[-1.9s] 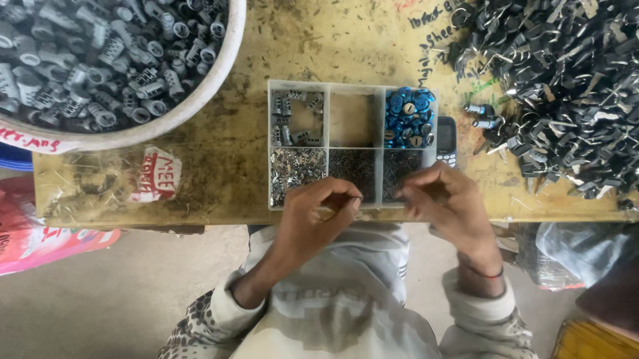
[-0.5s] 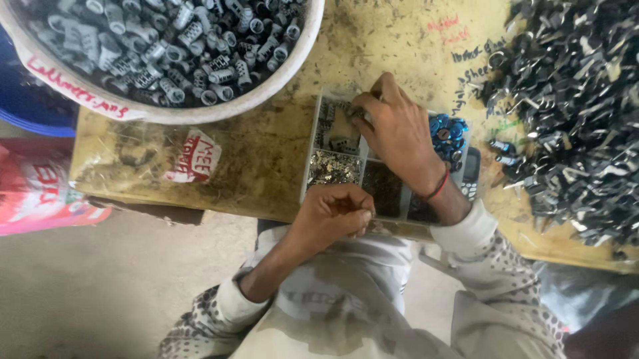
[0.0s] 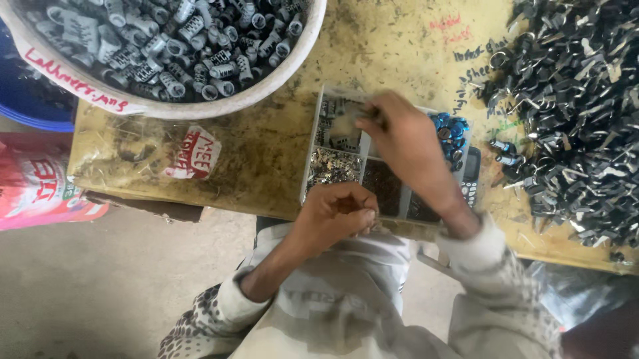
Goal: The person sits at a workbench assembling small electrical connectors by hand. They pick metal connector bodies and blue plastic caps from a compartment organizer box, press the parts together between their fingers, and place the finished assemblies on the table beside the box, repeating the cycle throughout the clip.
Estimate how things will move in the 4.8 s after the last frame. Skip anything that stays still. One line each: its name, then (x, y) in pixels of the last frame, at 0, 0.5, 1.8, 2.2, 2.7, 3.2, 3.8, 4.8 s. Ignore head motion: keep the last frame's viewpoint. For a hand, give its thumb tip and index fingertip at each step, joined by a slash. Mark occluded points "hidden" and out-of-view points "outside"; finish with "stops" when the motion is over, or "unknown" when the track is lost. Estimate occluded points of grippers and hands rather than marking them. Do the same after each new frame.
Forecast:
grey slotted metal cylinder: (367, 113) (395, 214) (393, 223) (400, 205) (389, 214) (379, 222) hidden hidden
round blue cap: hidden hidden (457, 166) (425, 209) (405, 217) (384, 224) (425, 243) hidden
bunch of black keys with blue-capped cylinders: (509, 156) (509, 156) (509, 156) (509, 156) (509, 156) (520, 158) hidden (534, 196)
left hand: (371, 214)/(373, 213) (383, 217)/(379, 217) (384, 228)/(388, 228) (382, 224)/(394, 217) (379, 240)/(403, 213) (378, 229)/(387, 214) (405, 247)/(431, 226) (328, 196)/(330, 180)
right hand: (362, 125)/(368, 112) (401, 213)/(401, 195) (454, 165)/(449, 154) (429, 219)/(429, 198) (401, 234)/(401, 216) (509, 181)/(513, 173) (449, 250)/(454, 227) (447, 174)/(448, 161)

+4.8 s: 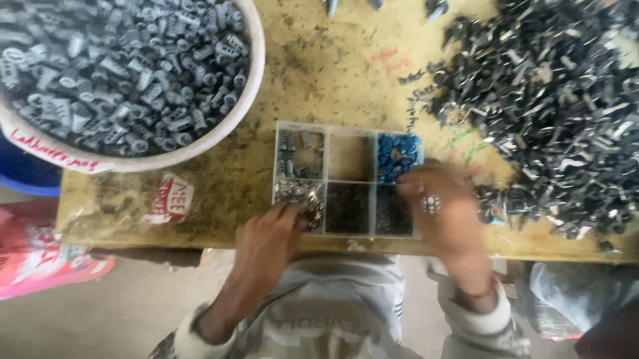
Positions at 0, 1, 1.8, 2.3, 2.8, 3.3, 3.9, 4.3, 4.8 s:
tiny silver metal piece: hidden (355, 219) (346, 215) (354, 219) (354, 224) (339, 218) (345, 228) (356, 228) (358, 234)
left hand: (300, 225)/(301, 210) (347, 223)/(351, 212) (338, 220)/(342, 207) (347, 225)/(353, 211) (346, 229)/(351, 225) (334, 221)/(338, 218) (340, 231)/(342, 225) (349, 229)/(355, 225) (349, 235)/(355, 232)
right hand: (405, 190)/(402, 178) (368, 220)/(362, 221) (362, 218)/(362, 213) (365, 220)/(351, 215) (363, 226)/(362, 207) (394, 220)/(396, 214) (408, 219)/(407, 211) (365, 237)/(369, 228) (367, 238)/(365, 236)

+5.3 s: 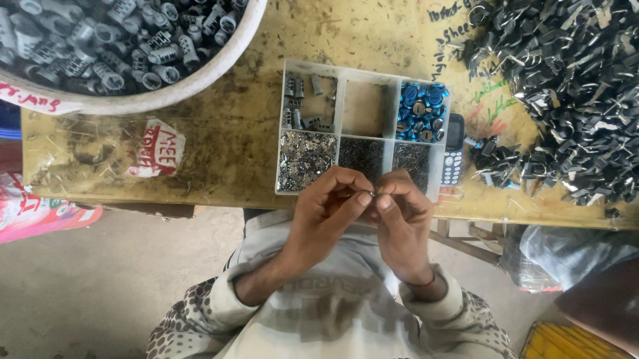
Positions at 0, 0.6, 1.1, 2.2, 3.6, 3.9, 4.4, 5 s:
grey slotted metal cylinder: (316, 85) (316, 85) (365, 118) (371, 201) (386, 197) (381, 202) (373, 210) (374, 213)
round blue cap: hidden hidden hidden hidden (384, 199) (369, 219) (376, 213) (376, 216)
left hand: (363, 197)/(366, 188) (354, 197)/(358, 198) (349, 186)/(352, 186) (358, 196)/(353, 198) (370, 221)/(374, 210) (367, 225)/(374, 191) (372, 220)/(379, 200) (369, 224)/(380, 205)
right hand: (381, 200)/(380, 196) (378, 149)/(376, 139) (365, 130)/(375, 112) (390, 208)/(377, 189) (392, 206)/(392, 194) (376, 221)/(378, 204) (494, 187)/(495, 179) (502, 183)/(518, 176)

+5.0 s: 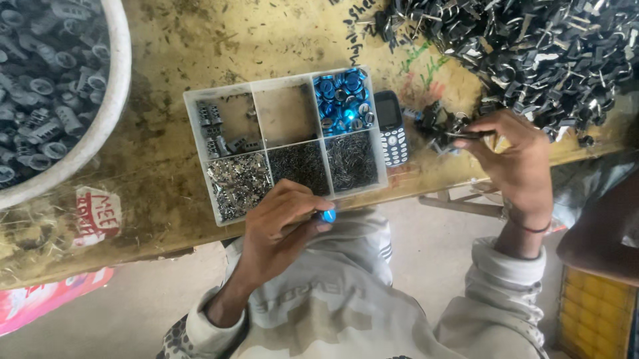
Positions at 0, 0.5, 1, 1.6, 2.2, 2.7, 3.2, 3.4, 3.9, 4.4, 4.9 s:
round blue cap: (329, 214) (358, 220) hidden hidden hidden hidden hidden hidden hidden hidden hidden
bunch of black keys with blue-capped cylinders: (446, 129) (426, 186) (413, 189) (439, 117) (452, 124) stops
tiny silver metal piece: hidden hidden hidden hidden hidden (282, 193) (317, 185) (314, 186) (314, 204) (314, 201) (317, 199)
left hand: (327, 223)/(327, 203) (352, 232)/(358, 202) (353, 237)/(359, 208) (261, 193)/(257, 186) (259, 198)/(249, 193) (278, 194)/(275, 184) (308, 192)/(307, 178) (307, 195)/(304, 182) (306, 207)/(308, 200) stops
right hand: (458, 142)/(471, 130) (395, 230)/(393, 210) (388, 226)/(364, 200) (424, 114)/(430, 88) (310, 185)/(316, 175) (323, 178)/(318, 176) (325, 183)/(316, 188) (324, 185)/(313, 191) (327, 194)/(322, 182) (363, 158)/(365, 155) (330, 204)/(334, 197)

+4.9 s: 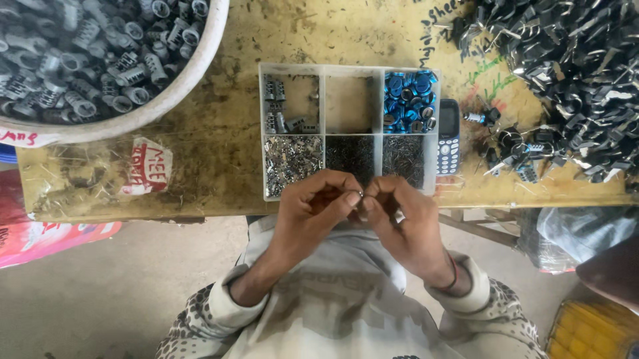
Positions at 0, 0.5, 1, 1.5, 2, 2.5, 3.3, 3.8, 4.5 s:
grey slotted metal cylinder: (280, 91) (280, 91) (280, 91) (312, 133) (345, 177) (359, 191) (355, 202) (360, 195) (353, 180)
tiny silver metal piece: (360, 194) (365, 194) (343, 195) (351, 194) (342, 185) (353, 195) hidden hidden hidden
left hand: (351, 197)/(358, 191) (355, 198)/(361, 187) (339, 200)/(343, 195) (342, 193)/(345, 193) (335, 189)/(339, 186) (347, 199)/(345, 198) (350, 208)/(339, 210) (353, 206)/(351, 193) (345, 185)/(347, 186)
right hand: (371, 202)/(376, 196) (375, 200)/(379, 190) (353, 144)/(349, 126) (304, 101)/(297, 83) (356, 175)/(356, 158) (366, 196)/(362, 174) (381, 202)/(361, 192) (357, 194)/(361, 184) (418, 106)/(426, 101)

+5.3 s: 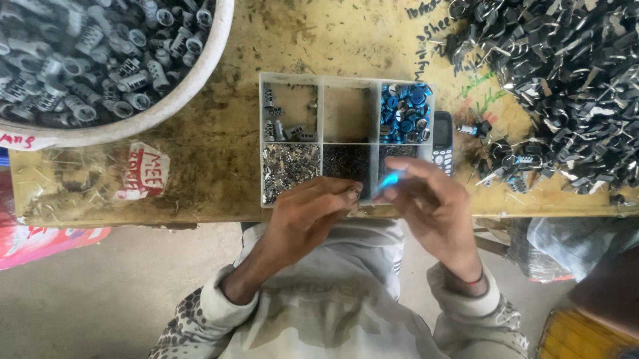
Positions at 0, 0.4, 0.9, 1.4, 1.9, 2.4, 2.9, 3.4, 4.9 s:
grey slotted metal cylinder: (354, 191) (365, 204) (359, 211) (352, 218) hidden hidden hidden hidden hidden
round blue cap: (389, 181) (372, 205) (357, 232) (362, 220) (404, 228) hidden hidden hidden hidden
bunch of black keys with blue-capped cylinders: (507, 157) (507, 157) (507, 157) (512, 149) (471, 202) (514, 166) (498, 149) stops
left hand: (348, 207)/(353, 197) (352, 228)/(361, 211) (347, 235)/(352, 217) (359, 229)/(366, 209) (387, 242)/(408, 214) (328, 189)/(330, 168) (292, 188)/(294, 177) (305, 192)/(306, 179) (343, 202)/(354, 183)
right hand: (393, 197)/(389, 173) (380, 209)/(377, 197) (367, 237)/(366, 206) (557, 133)/(547, 134) (428, 228)/(443, 216) (540, 144)/(570, 104) (354, 179)/(355, 168) (351, 182)/(353, 174) (364, 187)/(365, 180)

